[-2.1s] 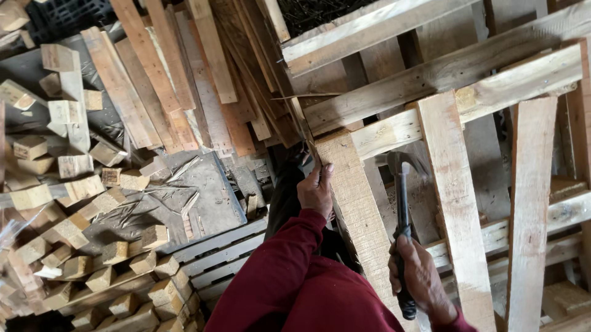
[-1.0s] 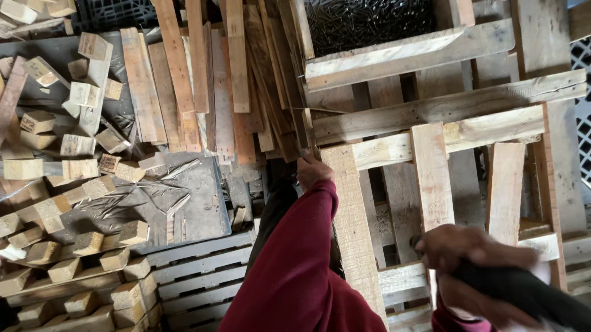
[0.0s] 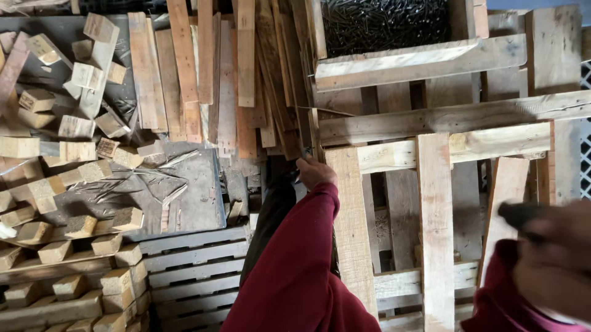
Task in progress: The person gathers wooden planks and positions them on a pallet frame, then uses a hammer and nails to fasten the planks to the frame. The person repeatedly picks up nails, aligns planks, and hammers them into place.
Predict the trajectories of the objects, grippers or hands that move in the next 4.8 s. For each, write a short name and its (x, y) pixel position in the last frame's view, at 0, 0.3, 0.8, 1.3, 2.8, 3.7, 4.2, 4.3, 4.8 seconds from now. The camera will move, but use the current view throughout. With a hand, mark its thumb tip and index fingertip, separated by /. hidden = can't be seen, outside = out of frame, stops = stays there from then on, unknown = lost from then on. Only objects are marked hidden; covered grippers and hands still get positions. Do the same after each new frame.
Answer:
claw hammer: (545, 223) (385, 205) (350, 285) outside outside (276, 288) (259, 316) (260, 331) (485, 272)
handful of nails: hidden hidden hidden hidden (361, 266) (362, 267) (364, 274) (363, 275) (361, 284)
left hand: (305, 153)/(310, 160) (303, 145)/(303, 149) (315, 170)/(319, 174) (376, 260)/(372, 253) (375, 275)/(368, 265) (365, 277)/(360, 267) (368, 287)/(364, 275) (367, 286)/(361, 275) (365, 291)/(354, 282)
right hand: (542, 278)/(517, 253) (385, 229)/(376, 228) (353, 305)/(348, 302) outside outside (261, 296)/(263, 306) outside outside (468, 294)/(463, 307)

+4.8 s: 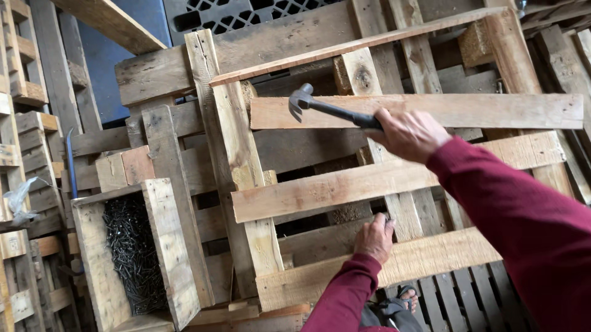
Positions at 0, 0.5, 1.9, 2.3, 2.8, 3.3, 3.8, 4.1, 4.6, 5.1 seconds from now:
claw hammer: (346, 114) (369, 92) (467, 323) (453, 316) outside outside outside outside (456, 319) (436, 253)
handful of nails: (387, 219) (389, 220) (391, 256) (402, 260) (408, 260) (384, 232) (380, 233) (381, 233) (380, 231) hidden
left hand: (393, 218)/(387, 226) (396, 222)/(390, 227) (413, 253)/(409, 248) (419, 262)/(417, 256) (418, 265)/(421, 257) (393, 227)/(390, 226) (386, 227)/(384, 229) (386, 222)/(384, 226) (384, 225)/(388, 215) (381, 159)/(376, 162)
right hand: (371, 135)/(390, 130) (382, 108)/(404, 99) outside outside outside outside outside outside (445, 331)/(445, 329) (458, 277)/(464, 257)

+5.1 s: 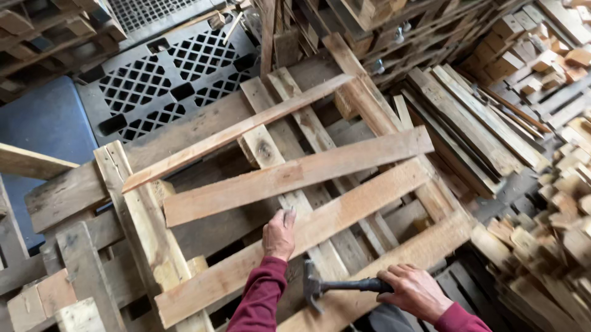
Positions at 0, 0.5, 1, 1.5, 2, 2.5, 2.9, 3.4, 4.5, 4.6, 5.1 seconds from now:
claw hammer: (356, 285) (354, 254) (354, 254) (354, 254) (354, 254) (354, 254) (354, 254) (354, 254) (354, 254) (354, 254) (347, 255)
handful of nails: hidden hidden hidden hidden hidden hidden hidden hidden (320, 181) (311, 200) (300, 264)
pale plank with orange stains: (245, 126) (245, 126) (245, 126) (249, 121) (259, 152) (250, 170) (248, 178) (240, 188) (182, 184) stops
pinkish plank with a knot: (300, 173) (303, 179) (312, 241) (325, 274) (349, 279) stops
left hand: (291, 213)/(289, 215) (304, 175)/(298, 176) (313, 190)/(304, 200) (305, 196)/(295, 209) (286, 158)/(264, 151) (294, 158)/(265, 130) (290, 161)/(262, 136) (288, 163)/(259, 139) (313, 168)/(317, 161) (301, 188)/(304, 183) (294, 247)/(294, 245)
right hand: (381, 301)/(381, 279) (356, 168)/(348, 149) (336, 162)/(334, 159) (288, 109)/(266, 104) (297, 148)/(279, 128) (365, 113)/(364, 109) (358, 104)/(356, 103) (358, 105)/(357, 106) (389, 203)/(383, 198) (390, 242)/(384, 237) (365, 257)/(354, 245)

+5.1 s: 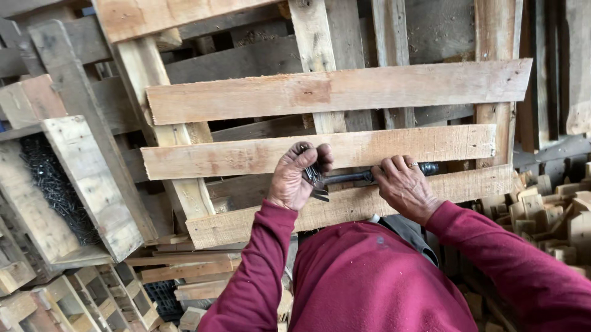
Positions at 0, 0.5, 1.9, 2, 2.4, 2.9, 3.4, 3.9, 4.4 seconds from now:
claw hammer: (365, 175) (360, 179) (455, 70) (455, 74) (495, 42) outside outside outside outside
handful of nails: (311, 172) (299, 164) outside outside outside outside outside outside outside
pale plank with orange stains: (185, 11) (185, 11) (290, 12) (299, 3) outside stops
left hand: (311, 152)/(311, 148) (283, 151)/(293, 153) outside outside outside outside outside outside outside
right hand: (383, 183)/(378, 166) (374, 188)/(374, 170) (469, 101)/(465, 94) (469, 103)/(465, 96) (490, 69)/(486, 83) (548, 13)/(535, 32) (549, 2)/(535, 15) outside outside

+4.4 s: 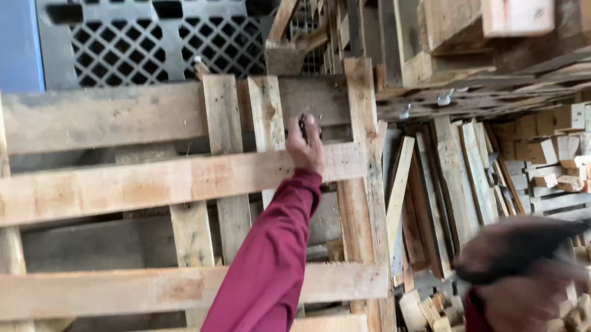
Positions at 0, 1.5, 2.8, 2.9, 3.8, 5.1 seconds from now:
claw hammer: (545, 240) (328, 254) (145, 221) (142, 219) (59, 194) (124, 227)
handful of nails: (305, 126) (136, 183) outside outside outside outside
left hand: (308, 116)/(309, 114) (124, 168)/(131, 164) outside outside (14, 168)/(13, 163) outside/(24, 154)
right hand: (510, 234)/(496, 236) (330, 282)/(338, 290) (140, 248)/(155, 257) (138, 249)/(153, 257) (56, 226)/(92, 237) (119, 256)/(140, 264)

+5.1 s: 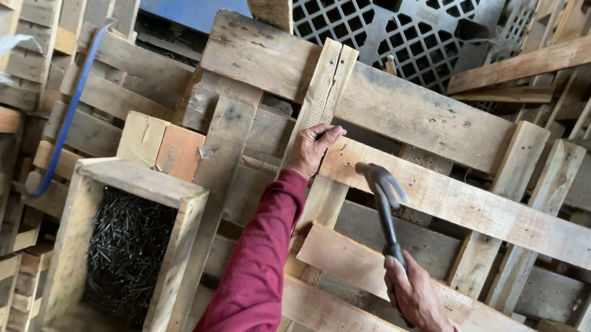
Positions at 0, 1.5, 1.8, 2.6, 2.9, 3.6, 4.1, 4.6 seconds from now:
claw hammer: (389, 231) (410, 203) outside (395, 190) (400, 220) (564, 257) outside outside
handful of nails: (323, 135) hidden hidden hidden (315, 158) (311, 158) hidden hidden
left hand: (340, 128)/(343, 131) (298, 124)/(295, 129) (295, 122)/(295, 119) (295, 115)/(294, 124) (324, 147)/(324, 141) (313, 150)/(313, 135) (284, 134)/(290, 143) (281, 142)/(281, 138)
right hand: (391, 259)/(389, 269) (405, 230)/(405, 226) outside/(539, 257) (401, 228)/(401, 242) (399, 245)/(396, 248) (524, 308)/(482, 268) (554, 250)/(510, 233) (546, 248)/(503, 233)

